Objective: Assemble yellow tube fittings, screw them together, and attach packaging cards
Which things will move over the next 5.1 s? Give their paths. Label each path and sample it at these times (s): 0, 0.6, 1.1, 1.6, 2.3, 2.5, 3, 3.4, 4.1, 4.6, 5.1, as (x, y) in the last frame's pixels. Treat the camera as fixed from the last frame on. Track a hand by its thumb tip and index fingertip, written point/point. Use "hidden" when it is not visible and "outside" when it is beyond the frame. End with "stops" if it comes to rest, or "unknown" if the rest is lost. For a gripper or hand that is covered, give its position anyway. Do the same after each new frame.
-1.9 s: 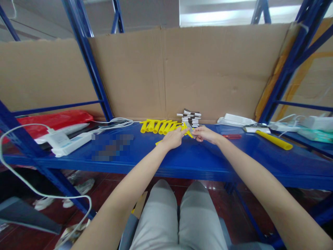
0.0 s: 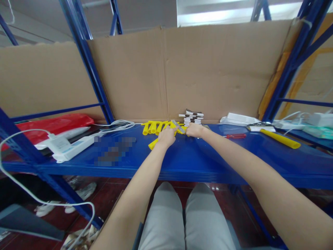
yellow T-shaped scraper handle: (164, 136) (165, 136) (176, 138) (176, 138) (175, 139) stops
flat metal blade: (178, 127) (179, 127) (193, 133) (194, 134) (193, 135) (193, 135) (193, 136) (192, 136) stops
yellow plastic clamp plate: hidden hidden (210, 116) (205, 127) (197, 126) (196, 128) (194, 130) (193, 131) (194, 132) (193, 133) (193, 135)
left hand: (172, 133)/(178, 126) (172, 133)/(178, 127) (182, 137)/(191, 132) (184, 138)/(192, 133) (185, 138)/(190, 133) (185, 138)/(190, 133) (185, 138)/(190, 133) (185, 138)/(190, 134) (184, 141)/(190, 137) stops
right hand: (189, 132)/(189, 136) (194, 126)/(192, 127) (210, 112)/(210, 113) (202, 125)/(203, 123) (195, 126)/(197, 127) (195, 127)/(197, 128) (193, 129)/(196, 129) (191, 130)/(193, 130) (194, 131)/(194, 131) (194, 132)/(195, 131) (194, 134)/(195, 133)

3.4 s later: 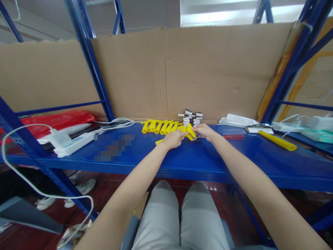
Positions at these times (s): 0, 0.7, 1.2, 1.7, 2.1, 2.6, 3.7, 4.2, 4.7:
right hand: (190, 130)/(192, 130) (192, 131)/(193, 131) (192, 132)/(193, 131) (192, 133)/(193, 133) (193, 136)/(190, 136) (191, 135)/(187, 136) (188, 134)/(189, 134) (185, 132)/(188, 133) (188, 132)/(188, 134)

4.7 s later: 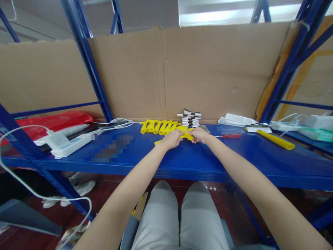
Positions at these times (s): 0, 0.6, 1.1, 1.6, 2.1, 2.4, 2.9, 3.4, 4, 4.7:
right hand: (187, 132)/(187, 134) (186, 132)/(186, 134) (187, 132)/(186, 133) (188, 132)/(188, 133) (198, 131)/(195, 132) (195, 131)/(192, 134) (193, 131)/(191, 133) (187, 138)/(187, 136) (194, 133)/(191, 132) (192, 133)/(189, 134)

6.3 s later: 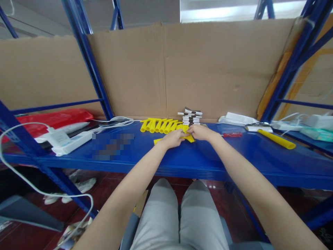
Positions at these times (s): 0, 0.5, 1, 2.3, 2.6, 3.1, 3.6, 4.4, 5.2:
yellow T-shaped scraper handle: (173, 138) (173, 138) (173, 137) (172, 138) (171, 137) (170, 122) (176, 130) (178, 141) (181, 143)
yellow plastic clamp plate: (189, 137) (190, 137) (190, 136) (187, 135) (187, 135) (178, 113) (176, 114) (179, 128) (182, 129)
left hand: (183, 139)/(189, 136) (184, 139)/(189, 136) (184, 138)/(190, 135) (181, 137)/(187, 129) (181, 136)/(186, 129) (178, 118)/(181, 114) (180, 117)/(180, 118) (181, 130)/(181, 127) (187, 131)/(187, 128)

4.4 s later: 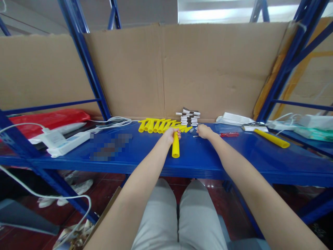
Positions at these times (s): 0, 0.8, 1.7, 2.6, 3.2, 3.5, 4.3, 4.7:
red-handled screwdriver: (221, 135) (221, 135) (221, 135) (221, 135) (220, 135) (219, 132) (214, 124) (212, 124)
right hand: (198, 132)/(196, 133) (184, 127)/(185, 129) (185, 128)/(186, 127) (198, 122)/(197, 122) (222, 137)/(225, 138) unknown

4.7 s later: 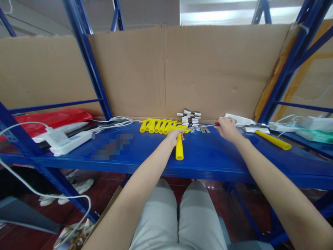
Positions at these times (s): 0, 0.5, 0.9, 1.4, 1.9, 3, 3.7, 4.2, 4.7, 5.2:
yellow T-shaped scraper handle: (180, 143) (179, 143) (180, 143) (179, 143) (179, 142) (178, 142) (170, 134) (161, 128) stops
yellow plastic clamp plate: (179, 128) (179, 129) (180, 129) (180, 129) (178, 127) (176, 127) (176, 116) (170, 115) (168, 114) (167, 114)
red-handled screwdriver: (213, 125) (213, 126) (213, 126) (213, 129) (212, 125) (211, 127) (211, 124) (204, 123) (201, 123) (201, 124)
left hand: (183, 131)/(182, 129) (184, 131)/(183, 130) (183, 131)/(183, 129) (184, 131)/(183, 130) (183, 130)/(182, 129) (182, 128)/(181, 128) (178, 121)/(177, 124) (171, 117)/(173, 112) (168, 117)/(170, 110) (168, 117)/(170, 110)
right hand: (215, 125)/(214, 126) (215, 126)/(214, 126) (215, 126)/(214, 126) (214, 130)/(213, 129) (214, 126)/(214, 127) (214, 128)/(213, 128) (212, 126)/(212, 126) (207, 126)/(207, 125) (205, 126)/(205, 124) (204, 126)/(203, 124)

